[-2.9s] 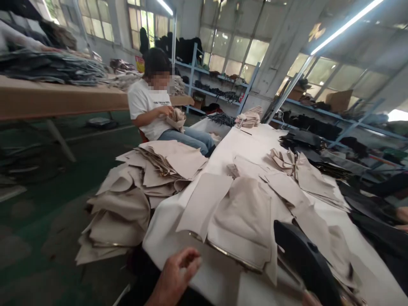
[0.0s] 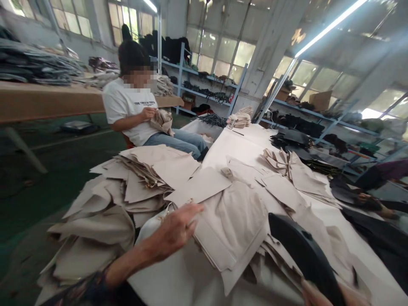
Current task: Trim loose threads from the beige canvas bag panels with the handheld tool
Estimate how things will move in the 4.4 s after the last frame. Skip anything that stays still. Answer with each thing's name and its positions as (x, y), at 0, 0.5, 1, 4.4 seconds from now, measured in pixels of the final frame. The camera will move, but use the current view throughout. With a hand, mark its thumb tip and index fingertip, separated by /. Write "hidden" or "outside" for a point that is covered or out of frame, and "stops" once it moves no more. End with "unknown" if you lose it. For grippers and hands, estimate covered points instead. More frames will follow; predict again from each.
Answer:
beige canvas bag panel with zipper and flap: (223, 217) (228, 212) (229, 206) (228, 228)
left hand: (195, 224)/(206, 212) (202, 196)/(192, 200) (203, 208)/(196, 217) (209, 258)/(205, 256)

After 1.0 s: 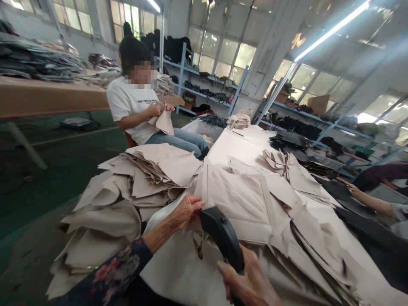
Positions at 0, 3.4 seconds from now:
beige canvas bag panel with zipper and flap: (231, 202) (229, 223)
left hand: (207, 203)/(201, 211) (214, 246)/(210, 245)

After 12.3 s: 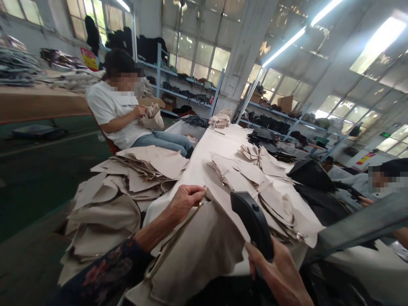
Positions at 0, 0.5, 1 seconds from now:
black handheld thread trimmer: (252, 223) (235, 241) (219, 256)
beige canvas bag panel with zipper and flap: (198, 248) (213, 233) (216, 226)
left hand: (209, 193)/(209, 196) (185, 227)/(188, 221) (191, 210)/(191, 219)

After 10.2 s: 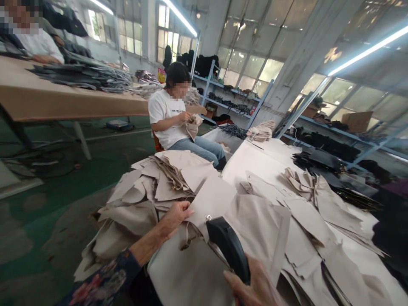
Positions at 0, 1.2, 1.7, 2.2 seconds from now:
black handheld thread trimmer: hidden hidden (218, 238) (260, 236)
beige canvas bag panel with zipper and flap: (241, 223) (246, 235) (239, 232) (234, 230)
left hand: (198, 212)/(194, 214) (197, 220)/(196, 229) unknown

